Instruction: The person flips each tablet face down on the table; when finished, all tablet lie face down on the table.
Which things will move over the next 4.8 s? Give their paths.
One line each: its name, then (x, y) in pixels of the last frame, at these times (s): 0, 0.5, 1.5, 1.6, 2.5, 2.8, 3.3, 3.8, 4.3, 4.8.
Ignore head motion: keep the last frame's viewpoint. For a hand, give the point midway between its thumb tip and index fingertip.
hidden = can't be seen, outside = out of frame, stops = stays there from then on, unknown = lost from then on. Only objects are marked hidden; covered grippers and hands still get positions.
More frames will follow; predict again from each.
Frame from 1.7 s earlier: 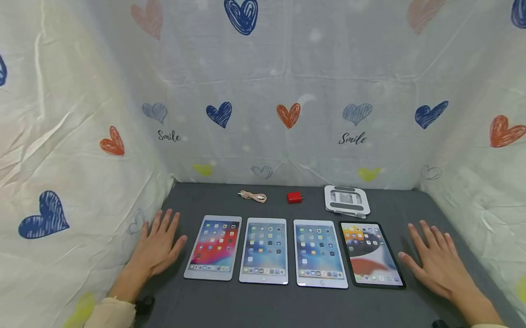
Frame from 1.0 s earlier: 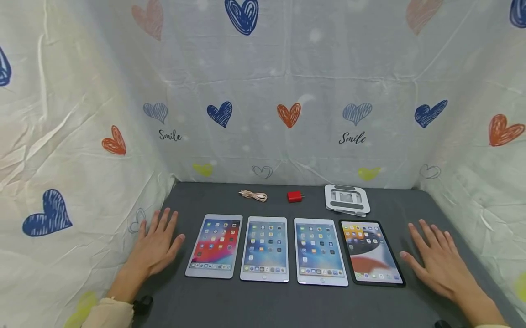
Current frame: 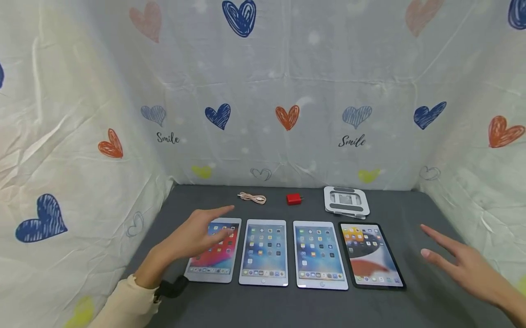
gray tablet with black bezel: (372, 255) (372, 255) (372, 255) (372, 255) (392, 254) (388, 248) (380, 246) (367, 248) (354, 249) (366, 252)
left hand: (232, 221) (284, 235) (346, 249) (347, 251) (364, 256) (365, 238) (371, 217) (354, 215) (336, 217) (340, 228)
right hand: (419, 238) (413, 242) (399, 245) (399, 247) (416, 234) (411, 224) (388, 219) (366, 221) (373, 236) (386, 241)

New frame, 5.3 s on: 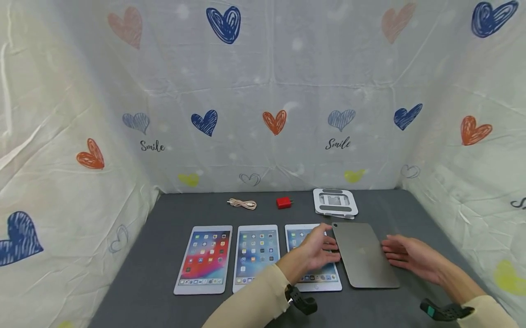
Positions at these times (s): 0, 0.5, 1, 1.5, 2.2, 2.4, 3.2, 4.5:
gold tablet with blue wallpaper: (312, 256) (312, 256) (312, 256) (312, 256) (314, 256) (319, 253) (328, 250) (302, 250)
left hand: (334, 236) (321, 235) (286, 237) (282, 246) (287, 247) (290, 246) (301, 231) (283, 214)
right hand: (385, 239) (381, 236) (355, 235) (340, 241) (336, 239) (339, 233) (342, 223) (302, 226)

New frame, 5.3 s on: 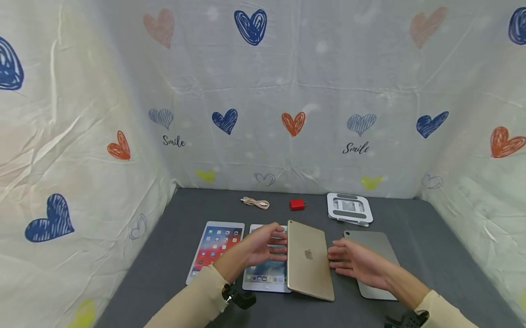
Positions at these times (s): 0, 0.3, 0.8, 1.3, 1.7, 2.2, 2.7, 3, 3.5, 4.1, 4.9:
gold tablet with blue wallpaper: (309, 260) (317, 260) (324, 260) stops
gold tablet with blue wallpaper: (267, 257) (267, 257) (267, 257) (267, 257) (267, 257) (267, 257) (267, 257) (268, 258) (275, 255) (297, 253) (287, 251)
left hand: (284, 234) (290, 235) (299, 240) (279, 234) (254, 235) (237, 240) (241, 245) (243, 245) (251, 246) (273, 246) (286, 222)
right hand: (331, 245) (340, 245) (348, 243) (341, 233) (319, 233) (301, 238) (296, 245) (294, 246) (300, 239) (314, 232) (296, 225)

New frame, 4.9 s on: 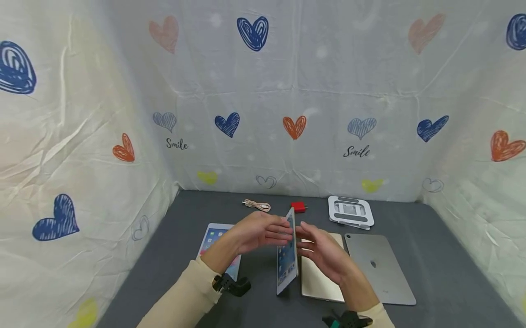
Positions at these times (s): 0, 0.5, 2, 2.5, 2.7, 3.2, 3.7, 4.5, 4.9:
gold tablet with blue wallpaper: (287, 252) (269, 250) (273, 258) stops
rose-gold tablet with red wallpaper: (218, 255) (218, 255) (218, 255) (218, 255) (218, 255) (218, 255) (218, 255) (231, 257) (242, 254)
left hand: (286, 224) (259, 223) (252, 242) (243, 239) (227, 237) (190, 237) (191, 241) (207, 244) (225, 244)
right hand: (296, 226) (275, 226) (298, 246) (297, 242) (287, 237) (257, 233) (248, 238) (248, 239) (259, 233)

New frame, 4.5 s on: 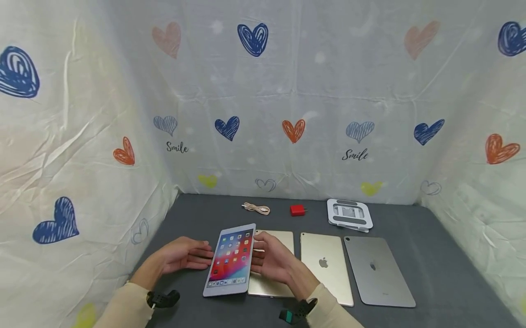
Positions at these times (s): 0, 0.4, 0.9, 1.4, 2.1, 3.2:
rose-gold tablet with red wallpaper: (231, 260) (242, 257) (235, 255) (231, 254) (212, 254) (222, 259)
left hand: (207, 247) (225, 247) (233, 224) (226, 222) (200, 224) (200, 240)
right hand: (248, 242) (259, 235) (247, 229) (234, 228) (220, 235) (246, 246)

